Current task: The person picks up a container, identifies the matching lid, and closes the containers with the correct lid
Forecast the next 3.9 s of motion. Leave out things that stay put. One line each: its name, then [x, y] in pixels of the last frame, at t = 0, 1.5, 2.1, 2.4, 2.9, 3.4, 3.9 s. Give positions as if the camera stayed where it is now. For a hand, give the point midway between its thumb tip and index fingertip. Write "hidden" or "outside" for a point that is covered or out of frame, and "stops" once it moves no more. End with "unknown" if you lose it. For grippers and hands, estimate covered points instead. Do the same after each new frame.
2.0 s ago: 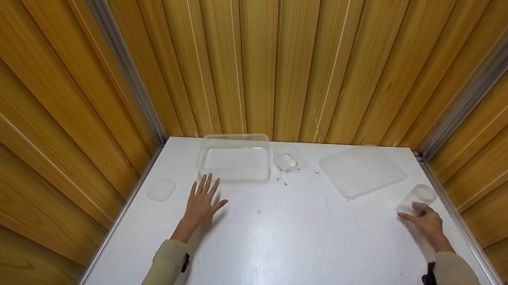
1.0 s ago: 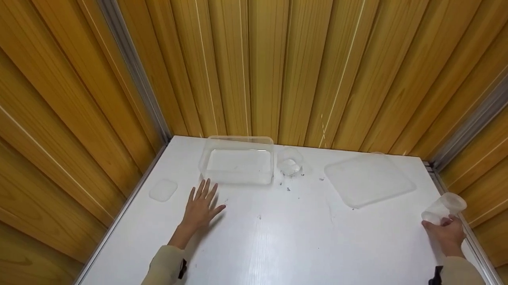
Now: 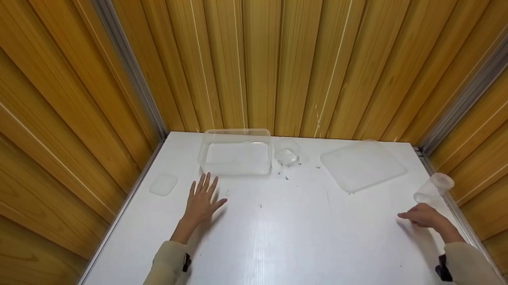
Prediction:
small square clear container: [287, 153] [287, 153] [285, 151] [289, 157] [293, 173] [296, 184] [297, 186]
right hand: [405, 221] [296, 157] [292, 157] [296, 164] [300, 181] [302, 190] [304, 192]

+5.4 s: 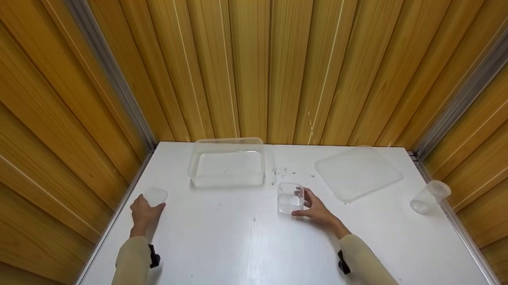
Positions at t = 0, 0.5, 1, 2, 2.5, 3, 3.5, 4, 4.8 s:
small square translucent lid: [155, 197] [156, 198] [164, 195] [246, 186] [266, 192] [268, 190] [274, 183] [288, 192] [292, 196]
left hand: [154, 203] [154, 199] [163, 192] [248, 185] [270, 194] [276, 189] [281, 183] [293, 188] [301, 200]

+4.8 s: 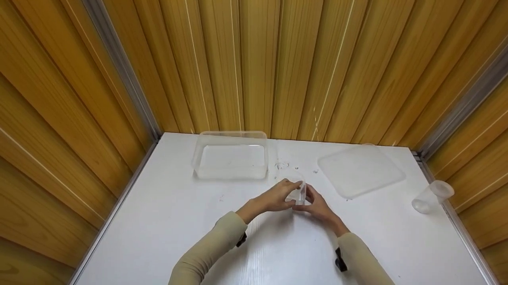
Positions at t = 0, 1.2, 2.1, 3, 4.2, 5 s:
left hand: [303, 194] [288, 179] [291, 190] [291, 191] [282, 196] [290, 191]

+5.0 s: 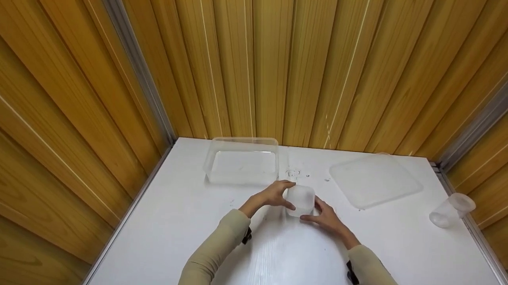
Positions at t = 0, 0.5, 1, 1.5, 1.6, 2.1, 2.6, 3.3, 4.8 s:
left hand: [300, 198] [299, 198] [291, 207] [294, 198] [295, 199] [295, 200] [310, 194] [302, 181] [259, 201]

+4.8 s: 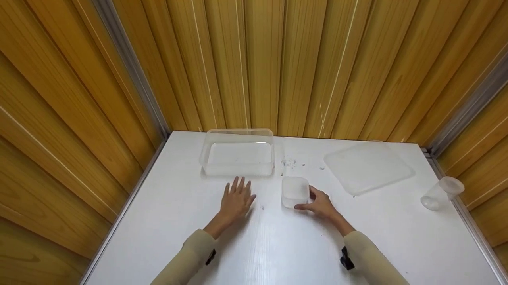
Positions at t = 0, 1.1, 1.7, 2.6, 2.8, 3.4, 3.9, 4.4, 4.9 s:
small square clear container: [295, 194] [391, 191] [401, 191] stops
small square translucent lid: [295, 188] [395, 187] [405, 188] stops
left hand: [256, 191] [211, 192] [199, 189] unknown
right hand: [303, 198] [401, 199] [410, 202] [410, 208] [412, 210] [397, 213] [372, 196] [371, 193] [374, 197]

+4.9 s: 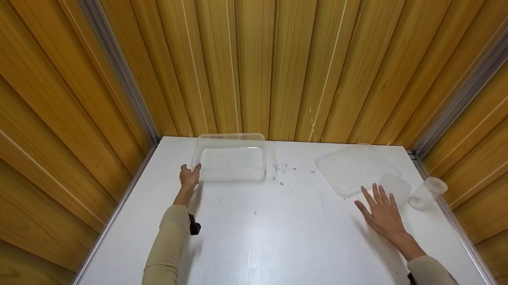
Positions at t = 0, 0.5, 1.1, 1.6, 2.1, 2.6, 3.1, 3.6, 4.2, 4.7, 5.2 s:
large rectangular clear container: [229, 158] [230, 158] [245, 167] [260, 176] [275, 193] [285, 201] stops
large rectangular translucent lid: [357, 169] [357, 169] [357, 169] [357, 169] [357, 169] [357, 169] [355, 169] [344, 161] [345, 147] [349, 146] [351, 146]
left hand: [196, 167] [201, 168] [214, 174] [229, 184] [243, 197] [246, 209] stops
right hand: [364, 198] [364, 201] [358, 200] [355, 201] [346, 203] [345, 200] [345, 192] [343, 166] [352, 141] [358, 137] [360, 139]

